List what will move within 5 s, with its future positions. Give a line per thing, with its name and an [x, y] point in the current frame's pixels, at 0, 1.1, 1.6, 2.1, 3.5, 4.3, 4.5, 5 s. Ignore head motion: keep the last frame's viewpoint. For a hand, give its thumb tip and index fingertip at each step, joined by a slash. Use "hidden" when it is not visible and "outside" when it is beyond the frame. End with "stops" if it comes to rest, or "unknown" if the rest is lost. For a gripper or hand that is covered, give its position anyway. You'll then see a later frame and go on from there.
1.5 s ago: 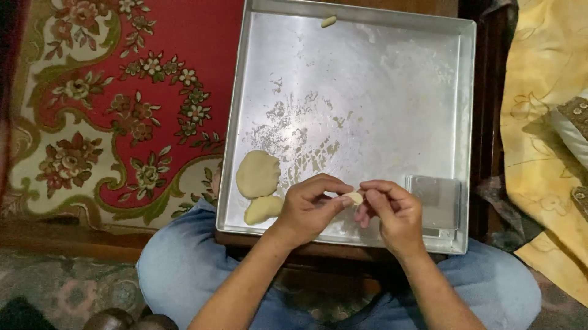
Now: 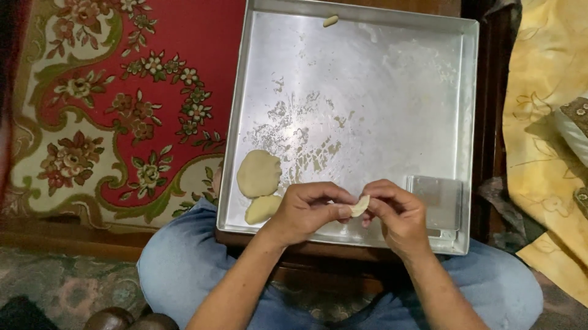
left hand: [351, 211]/[353, 197] [346, 194]/[348, 190] [346, 199]/[346, 191] [356, 204]/[359, 186] [351, 210]/[352, 201] [352, 199]/[354, 191] [353, 198]/[352, 192] [354, 204]/[357, 190]
right hand: [369, 199]/[367, 195] [361, 201]/[360, 194] [371, 202]/[370, 197] [366, 193]/[363, 190] [383, 203]/[390, 195] [350, 213]/[357, 188] [352, 204]/[353, 197] [359, 201]/[361, 191]

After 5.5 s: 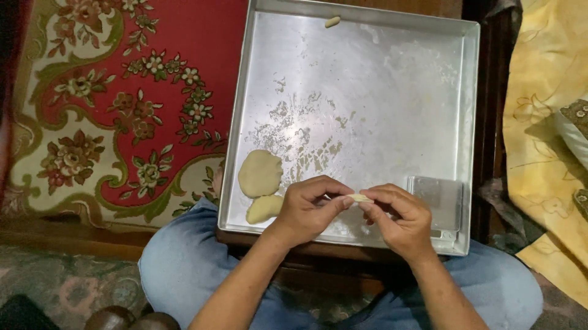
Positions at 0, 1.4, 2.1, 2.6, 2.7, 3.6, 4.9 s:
right hand: [361, 203]/[362, 195] [355, 206]/[355, 200] [359, 203]/[360, 190] [371, 201]/[370, 193] [373, 204]/[373, 193] [359, 212]/[365, 181] [362, 203]/[362, 194]

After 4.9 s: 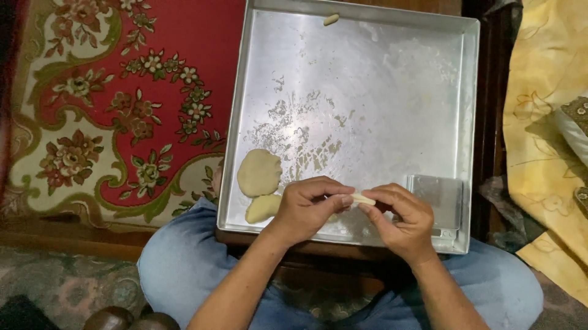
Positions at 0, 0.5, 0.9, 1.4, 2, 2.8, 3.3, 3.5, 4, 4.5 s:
small piece of pale dough: [361, 199] [367, 207] [356, 198] [361, 197] [360, 202] [357, 200] [361, 205] [361, 205] [383, 198] [426, 196]
left hand: [350, 199]/[353, 191] [357, 215]/[360, 208] [351, 201]/[350, 187] [354, 200]/[357, 191] [355, 204]/[356, 193] [354, 208]/[355, 193] [352, 205]/[353, 196] [354, 205]/[355, 196] [309, 171]/[312, 167] [296, 195]/[295, 194]
right hand: [361, 203]/[361, 194] [373, 203]/[373, 196] [362, 209]/[363, 192] [354, 210]/[364, 184] [355, 205]/[355, 195] [359, 204]/[359, 196] [356, 208]/[358, 198] [357, 206]/[357, 200] [374, 199]/[376, 195] [431, 198]/[429, 193]

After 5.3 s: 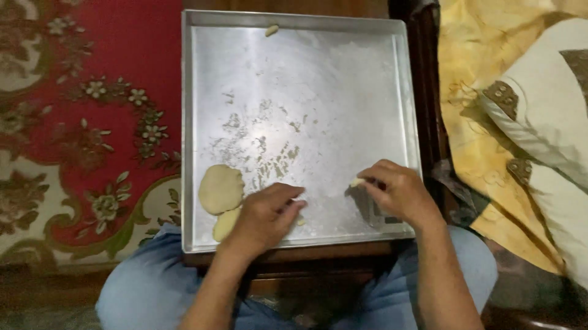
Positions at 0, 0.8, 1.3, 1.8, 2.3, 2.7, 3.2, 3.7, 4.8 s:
small piece of pale dough: [358, 182] [320, 204] [315, 206] [320, 204] [314, 199] [318, 207] [315, 202] [318, 201] [313, 200]
left hand: [304, 205]/[307, 196] [315, 209]/[313, 199] [313, 208]/[312, 202] [314, 209]/[316, 204] [315, 205]/[314, 195] [313, 202]/[316, 204] [308, 199]/[309, 194] [313, 202]/[313, 196] [315, 203]/[319, 193]
right hand: [363, 184]/[359, 178] [328, 201]/[320, 195] [314, 217]/[316, 199] [325, 202]/[320, 198] [322, 194]/[317, 202] [312, 215]/[315, 196] [315, 217]/[317, 193] [317, 212]/[320, 193] [323, 195]/[317, 201]

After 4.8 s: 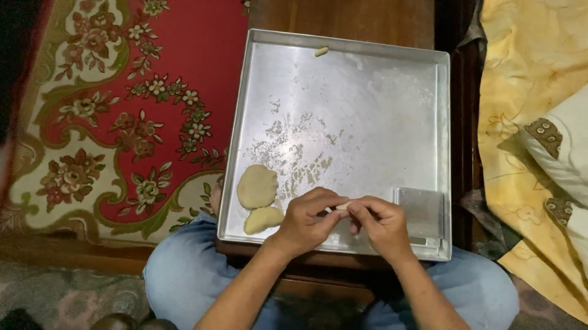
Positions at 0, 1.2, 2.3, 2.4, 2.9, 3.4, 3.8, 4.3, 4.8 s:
small piece of pale dough: [343, 206] [349, 209] [351, 208] [350, 209] [352, 209] [350, 212] stops
right hand: [352, 204]/[345, 209] [359, 214]/[356, 208] [350, 214]/[353, 203] [349, 215]/[349, 205] [348, 217]/[353, 198] [348, 215]/[346, 207] [348, 213]/[348, 207] [346, 214]/[345, 209] [348, 217]/[351, 209]

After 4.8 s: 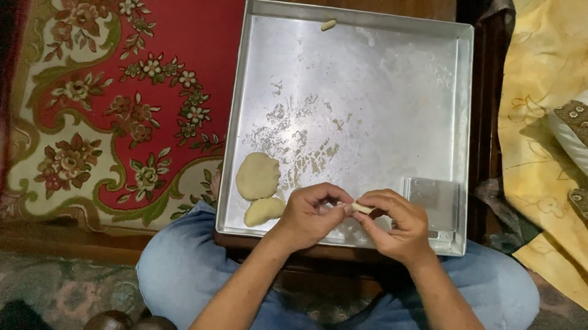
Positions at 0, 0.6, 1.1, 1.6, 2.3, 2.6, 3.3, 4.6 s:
small piece of pale dough: [361, 208] [382, 194] [358, 203] [357, 200] [353, 201] [353, 199] [352, 205] [358, 205]
left hand: [350, 208]/[352, 201] [339, 199]/[339, 191] [346, 201]/[348, 194] [344, 198]/[346, 189] [349, 203]/[356, 191] [351, 205]/[353, 191] [355, 208]/[360, 198] [352, 203]/[351, 195]
right hand: [355, 211]/[359, 202] [385, 200]/[391, 188] [356, 212]/[360, 198] [360, 211]/[363, 200] [353, 207]/[354, 196] [360, 203]/[357, 198] [361, 201]/[344, 211] [352, 206]/[350, 197]

